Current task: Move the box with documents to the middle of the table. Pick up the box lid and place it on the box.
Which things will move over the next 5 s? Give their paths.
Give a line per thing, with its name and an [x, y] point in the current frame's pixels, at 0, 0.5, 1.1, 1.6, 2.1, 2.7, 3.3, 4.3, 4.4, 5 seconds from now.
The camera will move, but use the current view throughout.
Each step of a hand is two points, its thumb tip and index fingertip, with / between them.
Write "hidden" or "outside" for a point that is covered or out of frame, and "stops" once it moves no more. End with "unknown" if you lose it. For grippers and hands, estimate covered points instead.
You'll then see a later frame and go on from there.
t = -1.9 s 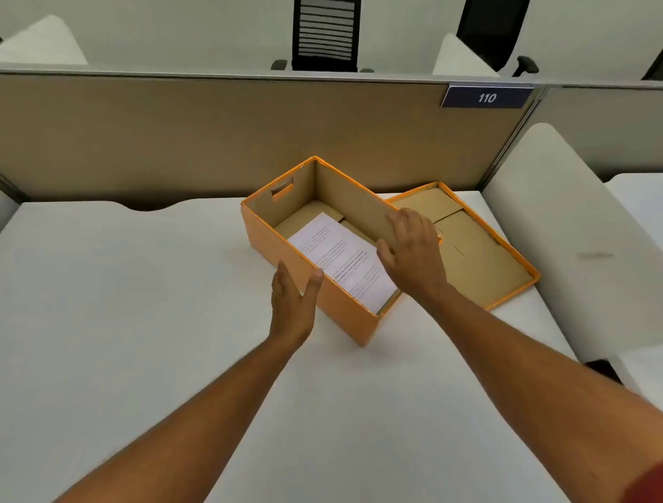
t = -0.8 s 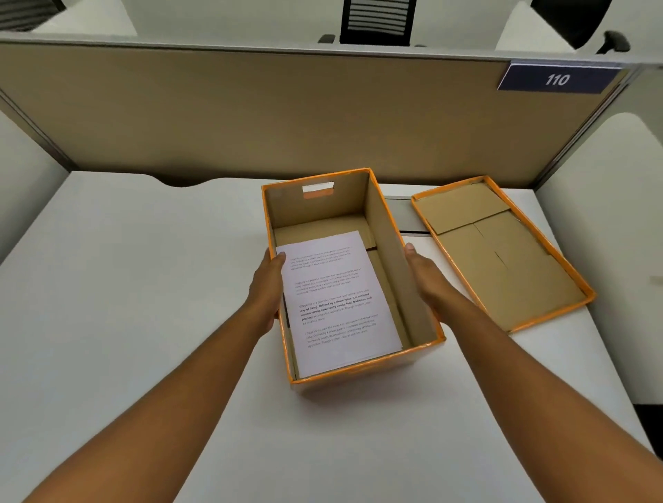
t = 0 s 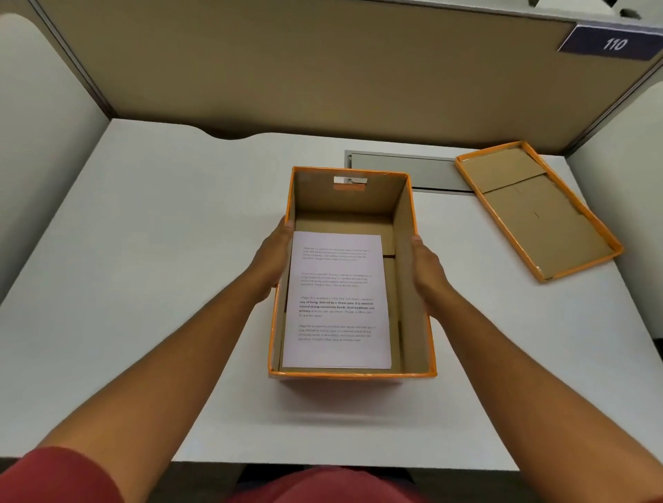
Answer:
orange cardboard box with documents: [351, 274] [336, 306] [327, 305] [327, 305] [327, 305] [327, 305] [327, 305] [327, 305] [327, 305] hidden
orange box lid: [537, 209] [537, 209] [537, 209] [537, 209] [519, 257] [499, 302] [516, 275] [360, 266] [340, 271] [340, 300]
left hand: [293, 219]/[309, 226] [268, 252]/[272, 247] [359, 273]/[353, 239] [520, 283]/[504, 259] [497, 265]/[468, 255] [482, 318]/[468, 281] [640, 254]/[580, 232] [312, 225]/[304, 208] [274, 235]/[270, 221] [262, 282]/[260, 265]
right hand: [416, 236]/[410, 242] [402, 270]/[404, 269] [407, 274]/[404, 262] [529, 276]/[539, 263] [521, 304]/[514, 297] [546, 325]/[575, 305] [625, 277]/[651, 251] [453, 294]/[455, 272] [421, 303]/[431, 278] [400, 329]/[415, 309]

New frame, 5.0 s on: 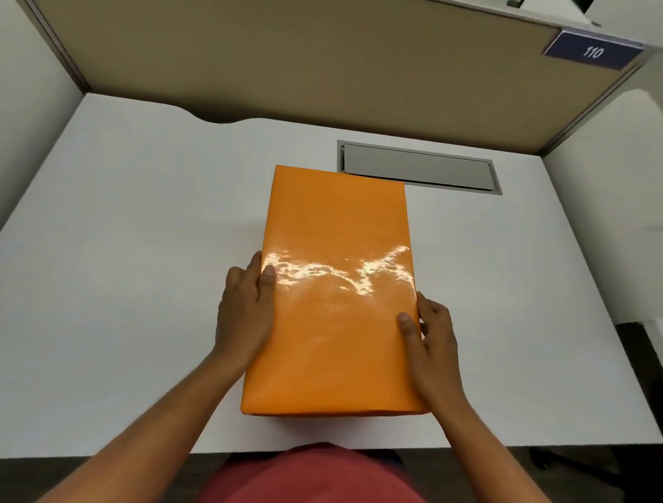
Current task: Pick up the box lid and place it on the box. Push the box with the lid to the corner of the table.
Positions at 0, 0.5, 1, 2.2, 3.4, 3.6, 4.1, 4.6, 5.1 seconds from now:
orange cardboard box with documents: hidden hidden hidden [338, 313] [257, 277] [172, 252] [99, 233] [82, 215] [79, 156]
orange box lid: [338, 287] [334, 289] [320, 296] [340, 283] [265, 257] [191, 234] [125, 214] [106, 199] [103, 129]
left hand: [267, 266]/[262, 250] [269, 223]/[261, 219] [283, 165]/[281, 172] [300, 311]/[263, 289] [211, 209]/[198, 210] [110, 183]/[109, 187] [15, 157]/[33, 167] [11, 227]/[17, 196] [29, 148]/[18, 118]
right hand: [404, 312]/[415, 293] [407, 260]/[415, 246] [394, 177]/[391, 198] [395, 315]/[404, 313] [276, 219]/[324, 192] [180, 197]/[242, 174] [88, 171]/[164, 156] [39, 246]/[80, 203] [43, 161]/[83, 132]

